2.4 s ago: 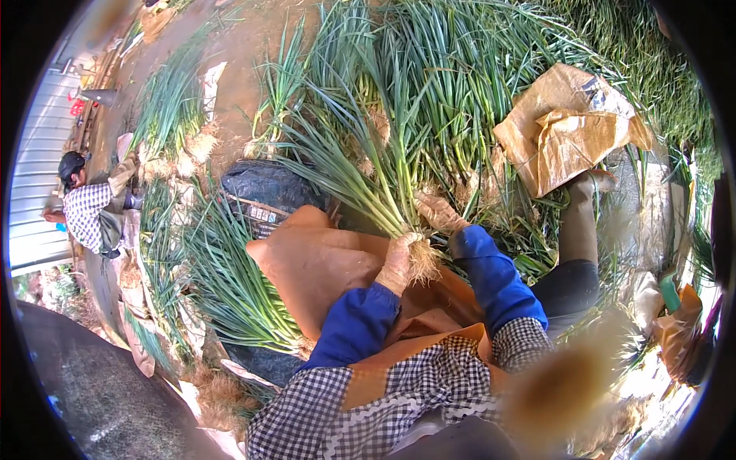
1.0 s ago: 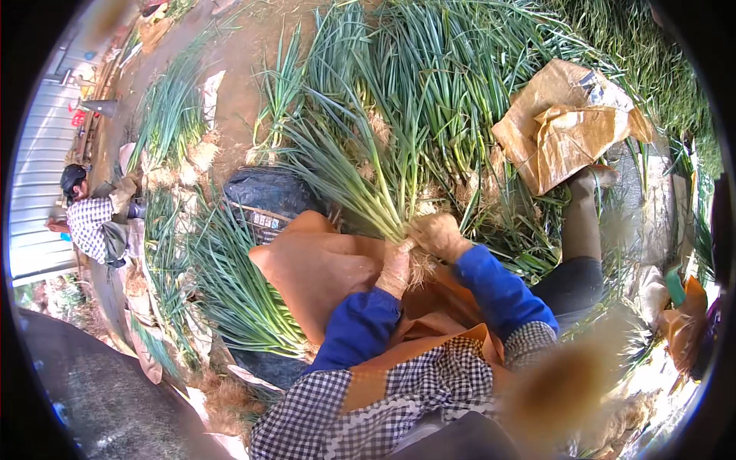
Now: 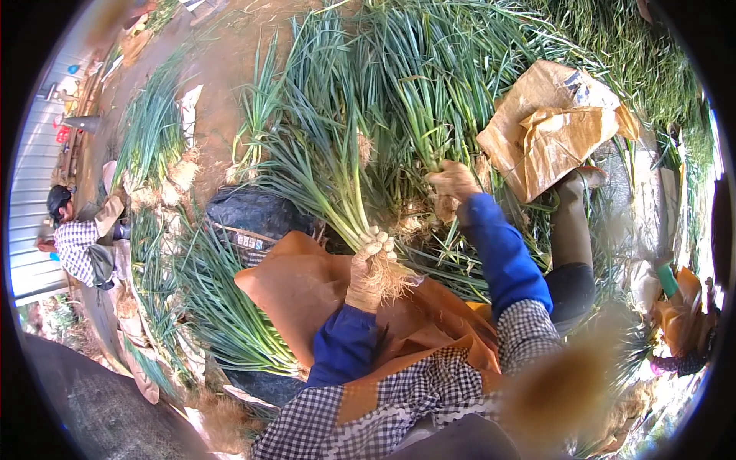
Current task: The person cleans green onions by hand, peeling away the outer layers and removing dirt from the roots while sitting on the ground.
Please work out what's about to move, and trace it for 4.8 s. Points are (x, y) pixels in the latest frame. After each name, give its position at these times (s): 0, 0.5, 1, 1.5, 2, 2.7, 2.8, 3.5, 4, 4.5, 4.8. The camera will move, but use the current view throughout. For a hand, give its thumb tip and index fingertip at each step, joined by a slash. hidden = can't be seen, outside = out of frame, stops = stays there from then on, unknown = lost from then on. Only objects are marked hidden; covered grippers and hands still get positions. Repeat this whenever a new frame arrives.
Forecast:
large bunch of green onions: (339, 201) (363, 213) (355, 222) (364, 211) (353, 217) (358, 222) (353, 221) (351, 221) (355, 221) (367, 224) (359, 223)
left hand: (372, 251)/(370, 234) (414, 251)/(417, 245) (407, 250)/(408, 242) (397, 247)/(401, 239) (390, 247)/(393, 239) (402, 249)/(402, 244) (393, 248)/(394, 245) (393, 249)/(395, 243) (395, 240)/(400, 234) (415, 253)/(414, 246) (406, 251)/(409, 246)
right hand: (425, 179)/(429, 177) (405, 218)/(410, 219) (414, 231)/(415, 238) (403, 193)/(403, 181) (445, 234)/(451, 240) (410, 232)/(415, 236) (427, 263)/(432, 274) (437, 291)/(437, 282) (403, 229)/(403, 222) (413, 232)/(415, 232) (432, 281)/(451, 282)

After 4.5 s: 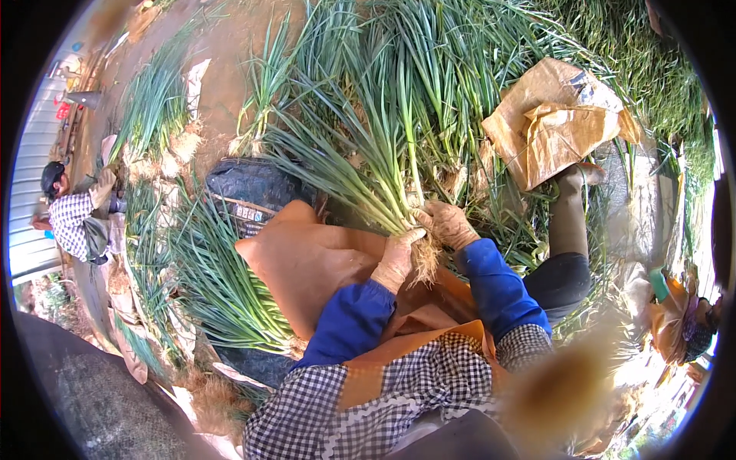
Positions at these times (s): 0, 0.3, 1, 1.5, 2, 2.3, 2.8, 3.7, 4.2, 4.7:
large bunch of green onions: (374, 198) (366, 197) (368, 184) (378, 192) (359, 190) (368, 191) (367, 188) (363, 190) (359, 186) (367, 190)
left hand: (419, 231)/(419, 223) (411, 228)/(414, 223) (404, 221)/(413, 212) (425, 225)/(428, 216) (402, 220)/(406, 214) (416, 226)/(418, 220) (404, 222)/(408, 215) (413, 224)/(414, 217) (394, 221)/(397, 212) (399, 226)/(405, 221)
right hand: (419, 209)/(420, 210) (435, 258)/(454, 262) (443, 170)/(447, 172) (429, 202)/(432, 200) (471, 207)/(476, 209) (416, 187)/(419, 186) (448, 185)/(448, 179) (427, 185)/(436, 175) (479, 209)/(482, 204) (414, 207)/(421, 212)

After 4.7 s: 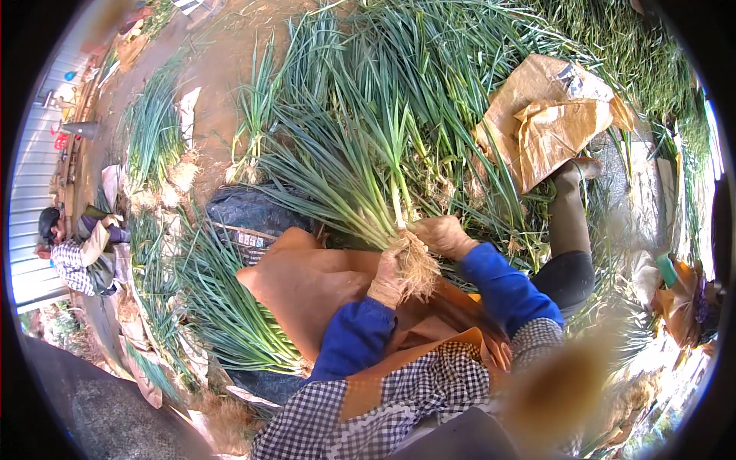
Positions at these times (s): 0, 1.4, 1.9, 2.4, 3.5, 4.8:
right hand: (416, 221)/(423, 224) (484, 228)/(491, 225) (416, 218)/(414, 211) (468, 216)/(477, 215) (456, 218)/(449, 218) (473, 242)/(469, 244)

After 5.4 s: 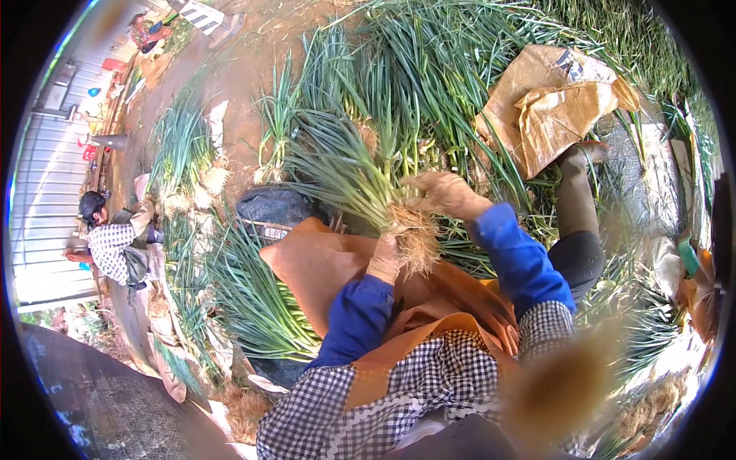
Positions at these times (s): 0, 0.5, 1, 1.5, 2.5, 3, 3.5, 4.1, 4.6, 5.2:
large bunch of green onions: (362, 190) (366, 193) (365, 197) (372, 199) (376, 170) (331, 178) (284, 196) (123, 285) (279, 308) (264, 279)
left hand: (402, 224)/(411, 210) (414, 224)/(417, 214) (412, 225)/(414, 217) (401, 224)/(411, 218) (371, 207)/(387, 191) (357, 190)/(341, 187) (249, 209)/(263, 193) (94, 310)/(90, 292) (308, 316)/(309, 305) (271, 309)/(263, 304)
right hand: (420, 201)/(414, 193) (415, 200)/(419, 187) (439, 229)/(436, 227) (442, 240)/(438, 237) (384, 243)/(373, 208) (444, 227)/(445, 226) (475, 240)/(463, 241) (296, 205)/(283, 187) (478, 173)/(470, 172) (390, 216)/(384, 208)

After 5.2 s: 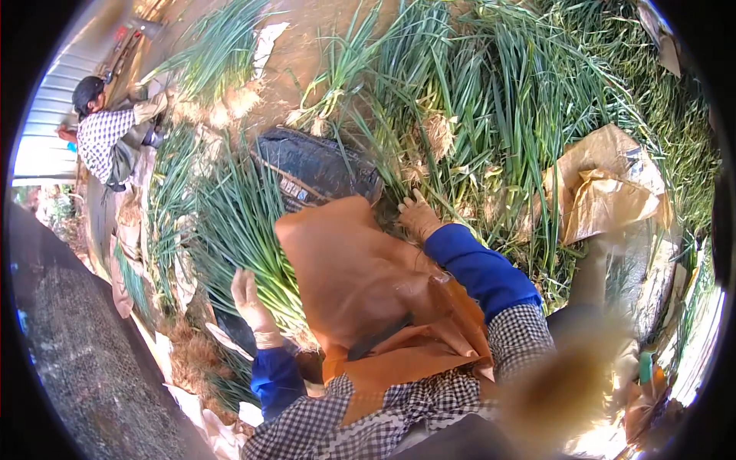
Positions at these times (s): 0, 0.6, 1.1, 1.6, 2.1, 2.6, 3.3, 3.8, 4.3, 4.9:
small bunch of green onions: hidden hidden hidden (476, 192) (463, 194) (443, 202) (462, 196) (457, 206) (461, 199) (418, 211)
left hand: (258, 284)/(250, 275) (451, 221)/(451, 212) (463, 233)/(466, 230) (474, 256)/(478, 254) (448, 234)/(455, 236) (436, 257)/(436, 252) (432, 243)/(439, 239) (428, 235)/(434, 234) (422, 219)/(442, 224) (468, 261)/(462, 259)
right hand: (411, 220)/(407, 209) (525, 211)/(523, 197) (507, 181)/(514, 181) (475, 209)/(482, 212) (517, 282)/(524, 282) (444, 246)/(443, 244) (439, 250)/(440, 243) (480, 290)/(479, 292) (464, 250)/(474, 253) (468, 218)/(462, 224)

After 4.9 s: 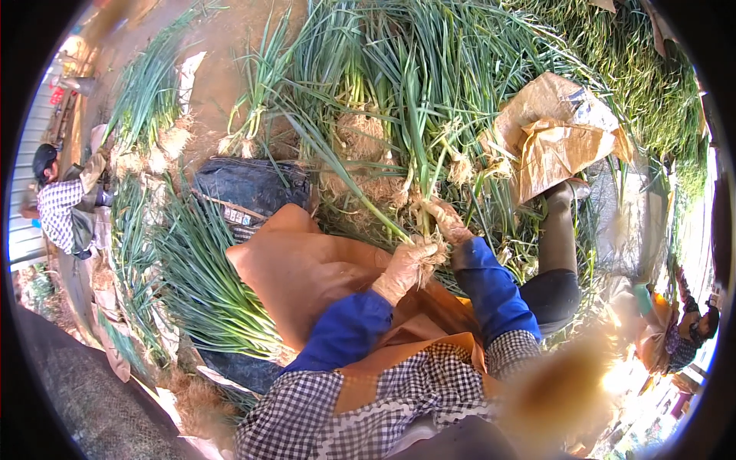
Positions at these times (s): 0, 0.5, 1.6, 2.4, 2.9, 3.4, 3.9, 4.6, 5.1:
small bunch of green onions: (368, 205) (383, 201) (373, 202) (370, 202) (375, 189) (370, 189) (348, 179) (372, 200) (363, 201)
left hand: (429, 245)/(423, 244) (405, 231)/(406, 229) (426, 245)/(428, 239) (420, 242)/(424, 239) (395, 231)/(395, 227) (388, 235)/(407, 226) (374, 228)/(388, 201) (423, 239)/(427, 235) (409, 238)/(411, 232)
right hand: (422, 202)/(418, 208) (466, 261)/(471, 264) (430, 207)/(439, 212) (414, 189)/(418, 196) (482, 257)/(492, 261) (438, 201)/(427, 206) (476, 172)/(477, 167) (430, 200)/(431, 201) (470, 246)/(475, 240)

